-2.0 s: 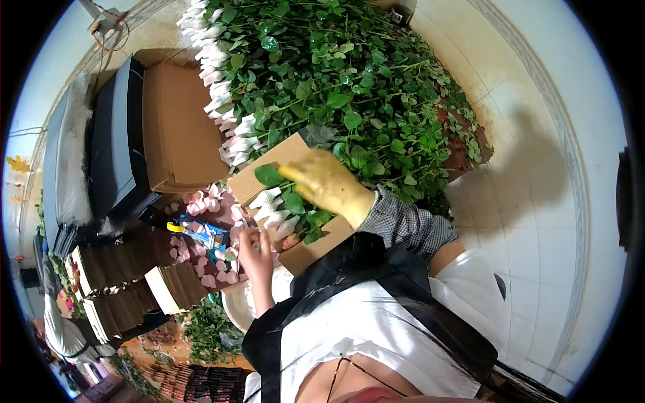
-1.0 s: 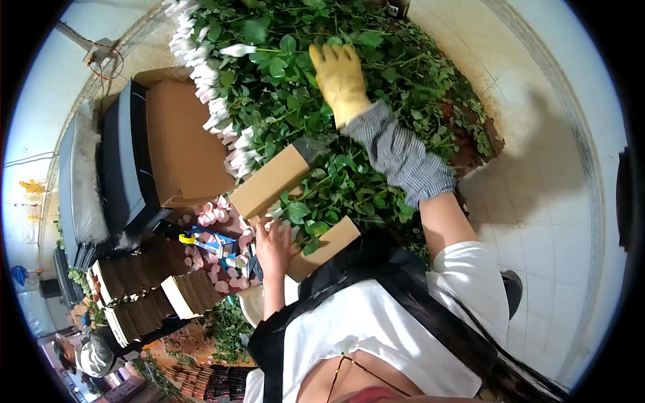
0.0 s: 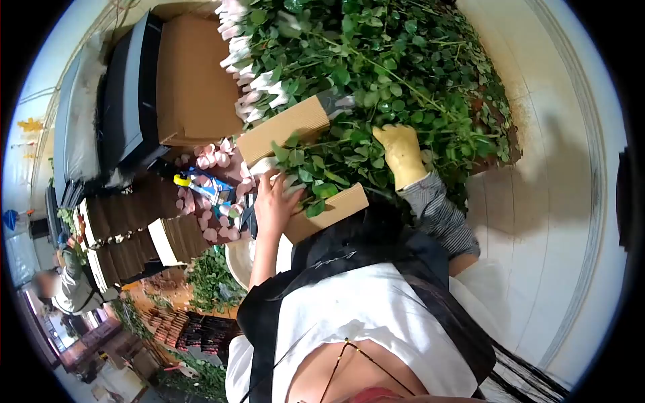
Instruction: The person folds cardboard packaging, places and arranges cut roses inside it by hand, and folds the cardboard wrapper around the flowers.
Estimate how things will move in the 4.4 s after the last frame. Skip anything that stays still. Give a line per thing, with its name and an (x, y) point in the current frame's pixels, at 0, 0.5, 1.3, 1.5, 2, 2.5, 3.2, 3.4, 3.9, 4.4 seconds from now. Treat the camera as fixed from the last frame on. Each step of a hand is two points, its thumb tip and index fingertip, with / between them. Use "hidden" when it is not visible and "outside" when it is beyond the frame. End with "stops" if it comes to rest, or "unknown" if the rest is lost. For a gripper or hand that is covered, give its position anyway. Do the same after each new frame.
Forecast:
pink rose: hidden hidden hidden (279, 184) (279, 184) (281, 182) (282, 181) (282, 181) (291, 173) (285, 174)
pink rose: (265, 166) (274, 160) (274, 160) (274, 160) (274, 160) (274, 160) (280, 157) (268, 148) (285, 147) (282, 153)
white mesh bud sleeve: (265, 166) (274, 160) (274, 160) (274, 160) (274, 160) (274, 160) (280, 157) (268, 148) (285, 147) (229, 202)
left hand: (300, 192)/(285, 176) (298, 188)/(285, 166) (295, 190)/(280, 169) (264, 194)/(260, 187) (285, 199)/(279, 206) (237, 206)/(240, 208) (263, 187)/(259, 190) (268, 174)/(265, 179) (252, 179)/(246, 181) (230, 213)/(227, 213)
right hand: (384, 139)/(380, 134) (380, 113)/(380, 86) (430, 12)/outside (342, 96)/(318, 74) (311, 183)/(316, 181) (301, 181)/(304, 173) (303, 162)/(307, 154) (295, 160)/(294, 157) (301, 160)/(289, 149) (298, 159)/(304, 151)

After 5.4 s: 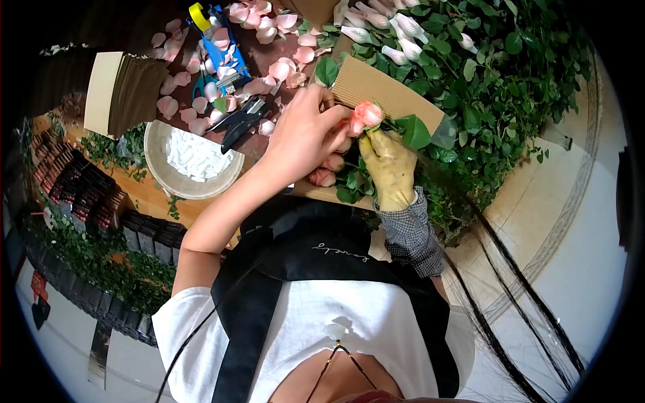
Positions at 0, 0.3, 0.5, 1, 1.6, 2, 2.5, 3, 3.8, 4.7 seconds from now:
pink rose: (322, 177) (322, 177) (322, 177) (322, 177) (322, 177) hidden hidden hidden (320, 181) (336, 162)
pink rose: (334, 162) (334, 162) (334, 162) (334, 162) (343, 159) (352, 167) (346, 167) (344, 162) (326, 161) hidden
pink rose: (356, 124) (358, 130) (349, 123) (343, 117) stops
left hand: (341, 131)/(347, 114) (354, 137)/(355, 122) (343, 142)/(346, 131) (254, 115)/(242, 100) (310, 167)/(311, 157) (334, 181)/(339, 168) (338, 184)/(334, 174) (342, 173)/(336, 169) (328, 203)/(327, 192) (333, 176)/(330, 172)
right hand: (365, 139)/(370, 135) (365, 140)/(369, 130) (365, 136)/(367, 121) (363, 131)/(369, 125) (348, 172)/(353, 163) (353, 176)/(357, 157) (352, 176)/(357, 159) (353, 174)/(356, 160) (339, 173)/(345, 164) (350, 170)/(351, 158)

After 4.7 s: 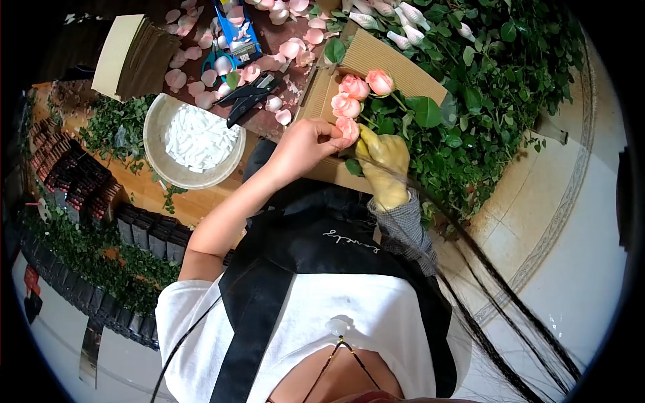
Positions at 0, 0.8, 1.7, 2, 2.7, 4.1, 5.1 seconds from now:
pink rose: (346, 131) (364, 140) (326, 147) stops
pink rose: (354, 88) (354, 88) (354, 88) (354, 88) (351, 98) stops
pink rose: (380, 83) (380, 83) (380, 83) (380, 83) (380, 83) (359, 90) (381, 103)
left hand: (343, 143)/(340, 140) (330, 129)/(328, 122) (315, 117)/(322, 111) (336, 136)/(340, 123) (350, 110)/(341, 84) (207, 64)/(203, 56) (124, 56)/(103, 47)
right hand: (359, 140)/(361, 127) (363, 149)/(365, 134) (345, 152)/(359, 139) (347, 150)/(354, 138) (362, 126)/(372, 118) (366, 108)/(371, 88) (400, 159)/(418, 137)

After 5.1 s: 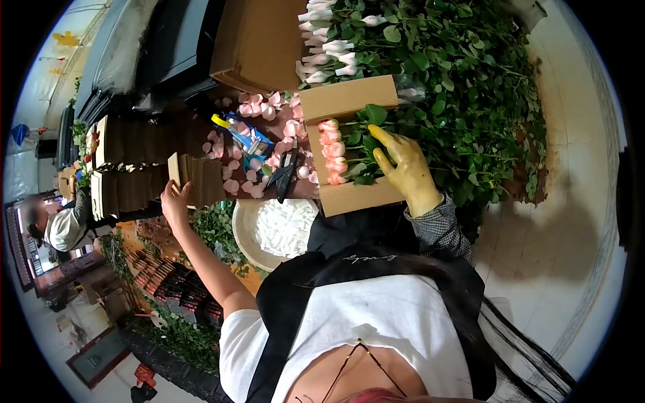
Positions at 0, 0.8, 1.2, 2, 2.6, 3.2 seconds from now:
small cardboard insert: (181, 174) (348, 146) (337, 148) (337, 149) (336, 133) hidden
left hand: (185, 182)/(169, 181) (333, 150)/(319, 135) (352, 173)/(342, 132) (347, 167)/(342, 135) (341, 178)/(345, 142) (340, 170)/(335, 127)
right hand: (378, 151)/(373, 127) (356, 148)/(356, 141) (346, 149)/(354, 149) (364, 194)/(366, 183) (333, 100)/(326, 75) (365, 155)/(364, 147)

